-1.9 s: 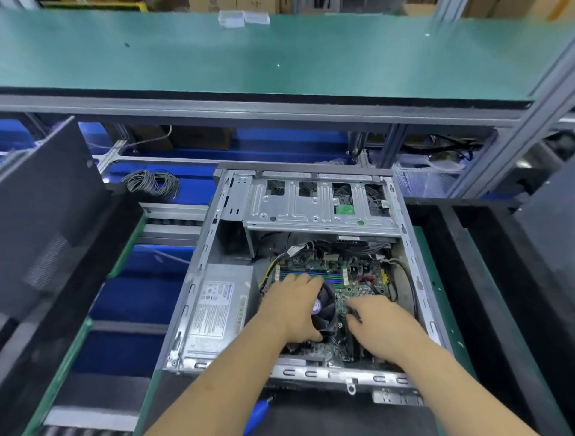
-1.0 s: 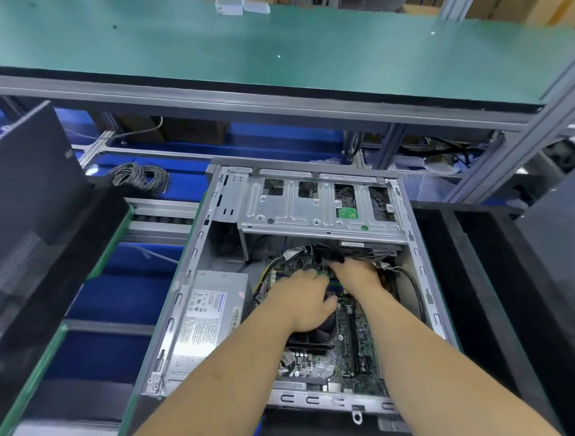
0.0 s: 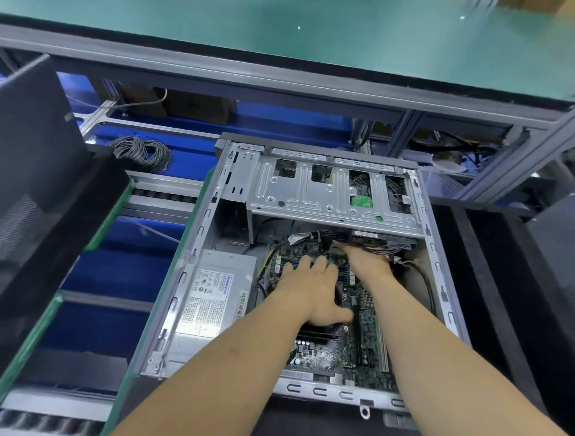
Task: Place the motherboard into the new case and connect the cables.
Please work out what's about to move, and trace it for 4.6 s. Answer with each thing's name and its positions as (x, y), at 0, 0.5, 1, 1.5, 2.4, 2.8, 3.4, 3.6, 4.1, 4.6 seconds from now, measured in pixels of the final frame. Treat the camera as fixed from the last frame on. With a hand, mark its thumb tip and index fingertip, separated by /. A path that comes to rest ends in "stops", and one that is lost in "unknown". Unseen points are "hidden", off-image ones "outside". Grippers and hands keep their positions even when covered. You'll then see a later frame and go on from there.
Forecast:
green motherboard with CPU fan: (331, 316) (332, 311) (332, 311) (332, 311) (333, 309) (333, 311) (339, 309) stops
black and yellow power cable bundle: (312, 236) (314, 236) (334, 244) (338, 242) (329, 242) stops
left hand: (351, 314)/(332, 270) (345, 275)/(326, 258) (324, 253)/(322, 242) (326, 259)/(327, 238) (352, 323)/(341, 269) (353, 323)/(342, 272) (354, 315)/(342, 267) (355, 314)/(342, 267) (353, 313)/(342, 267) (359, 318)/(343, 268)
right hand: (337, 245)/(345, 254) (345, 248)/(348, 254) (328, 250)/(337, 262) (349, 245)/(348, 253) (386, 250)/(372, 255) (389, 251)/(376, 259) (402, 239)/(387, 262) (400, 247)/(396, 270) (404, 247)/(385, 257) (393, 242)/(376, 254)

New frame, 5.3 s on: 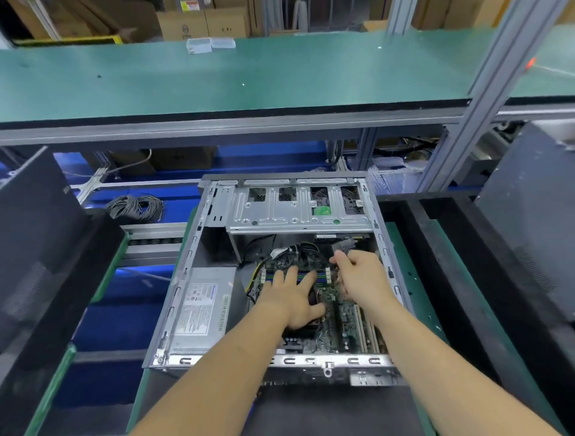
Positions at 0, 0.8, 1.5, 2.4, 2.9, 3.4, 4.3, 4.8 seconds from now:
black and yellow power cable bundle: (295, 249) (294, 257) (301, 251) (297, 252) (297, 251) (298, 252) (309, 253) (306, 254)
left hand: (323, 305)/(313, 270) (270, 264)/(287, 252) (291, 249)/(284, 253) (269, 261)/(274, 252) (280, 253)/(274, 255) (283, 257)/(279, 257) (324, 283)/(298, 272) (293, 264)/(287, 254)
right hand: (336, 249)/(330, 267) (300, 290)/(289, 278) (347, 288)/(349, 295) (362, 275)/(348, 279) (358, 276)/(346, 279) (351, 278)/(343, 279) (328, 261)/(329, 271) (329, 259)/(329, 263)

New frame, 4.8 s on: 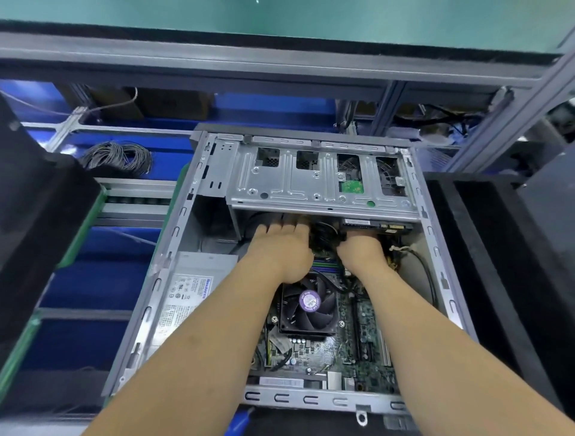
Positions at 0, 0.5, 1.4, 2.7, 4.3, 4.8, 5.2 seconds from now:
black and yellow power cable bundle: (322, 236) (320, 235) (326, 237) (322, 238) (320, 237) (321, 248) (314, 253)
left hand: (307, 249)/(298, 235) (298, 243)/(292, 234) (314, 243)/(313, 249) (299, 255)/(309, 253) (306, 262)/(313, 236) (310, 241)/(300, 242) (302, 256)/(296, 251)
right hand: (346, 244)/(345, 248) (347, 245)/(346, 245) (339, 243)/(337, 246) (338, 239)/(335, 237) (327, 228)/(334, 242) (329, 255)/(325, 236) (323, 238)/(333, 260)

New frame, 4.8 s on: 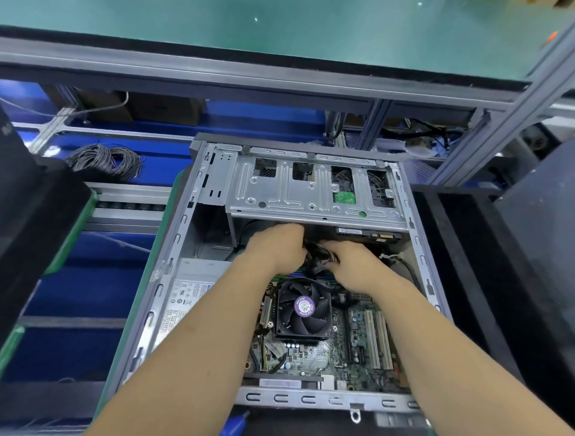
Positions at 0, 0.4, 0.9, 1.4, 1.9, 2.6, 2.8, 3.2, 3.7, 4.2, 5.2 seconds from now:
black and yellow power cable bundle: (314, 255) (308, 261) (308, 262) (307, 261) (307, 262) (280, 269) (274, 264) (276, 265) (290, 266) (286, 253) (273, 234)
left hand: (305, 249)/(295, 250) (297, 263)/(290, 258) (299, 262)/(290, 254) (298, 261)/(290, 250) (302, 266)/(287, 267) (258, 259)/(275, 270) (249, 255)/(261, 265) (253, 255)/(246, 256) (258, 269)/(269, 268) (276, 281)/(270, 275) (257, 236)/(245, 243)
right hand: (322, 262)/(318, 244) (316, 246)/(326, 268) (316, 248)/(317, 242) (315, 249)/(313, 237) (309, 256)/(305, 248) (279, 252)/(288, 237) (268, 250)/(278, 245) (276, 243)/(275, 241) (317, 264)/(307, 246) (299, 251)/(300, 240) (263, 278)/(271, 285)

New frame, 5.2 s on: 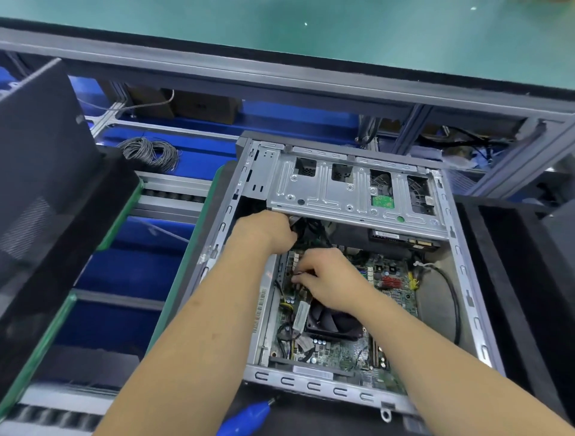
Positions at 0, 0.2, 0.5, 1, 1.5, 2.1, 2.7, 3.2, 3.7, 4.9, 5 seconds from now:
black and yellow power cable bundle: (307, 231) (307, 231) (310, 231) (328, 239) (326, 236) (317, 235) (324, 243) stops
thin power cable with white tag: (304, 342) (304, 342) (304, 342) (300, 336) (302, 339) (302, 339) (289, 351) (291, 348) (289, 353) stops
left hand: (292, 232)/(280, 238) (294, 233)/(281, 238) (295, 233)/(283, 240) (319, 237)/(322, 244) (308, 248)/(324, 241) (293, 246)/(299, 250) (311, 235)/(300, 239) (314, 239)/(301, 243) stops
right hand: (295, 273)/(302, 280) (321, 263)/(326, 265) (314, 283)/(310, 270) (291, 345)/(289, 323) (289, 297)/(292, 260) (306, 288)/(301, 286) (291, 335)/(289, 337) (299, 332)/(292, 333) (299, 330)/(295, 336) (302, 347)/(303, 354) (303, 346)/(305, 355)

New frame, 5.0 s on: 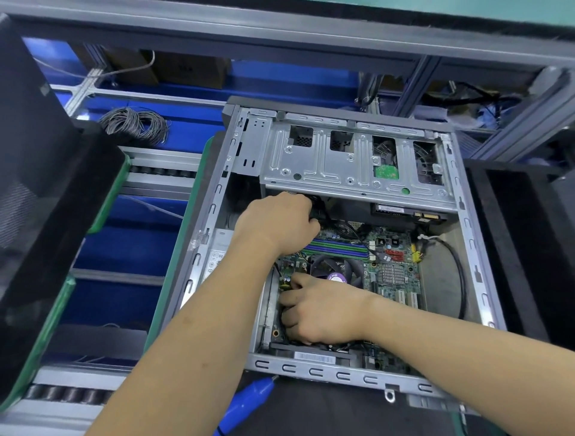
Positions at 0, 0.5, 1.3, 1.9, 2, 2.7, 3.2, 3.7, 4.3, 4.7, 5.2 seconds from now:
black and yellow power cable bundle: (324, 218) (325, 220) (324, 217) (322, 215) (322, 214) (322, 214) (322, 215) (324, 215) (323, 215) (322, 215) (340, 227)
thin power cable with white tag: (288, 331) (294, 326) (305, 317) (298, 313) (299, 313) (296, 315) (294, 317) (286, 319) (291, 318) (295, 317) (303, 296)
left hand: (311, 216)/(296, 222) (310, 215)/(295, 221) (314, 218)/(300, 222) (316, 222)/(301, 223) (316, 222)/(301, 223) (314, 221)/(299, 225) (312, 224)/(299, 225) (314, 225)/(301, 226) (311, 222)/(296, 223) (311, 224)/(297, 221) (329, 221)/(322, 223)
right hand: (305, 323)/(307, 331) (311, 324)/(314, 330) (306, 294)/(313, 283) (328, 327)/(322, 332) (337, 319)/(317, 326) (319, 330)/(314, 338) (314, 337)/(317, 339) (310, 327)/(308, 329) (305, 329)/(316, 334) (307, 313)/(327, 319) (361, 297)/(384, 312)

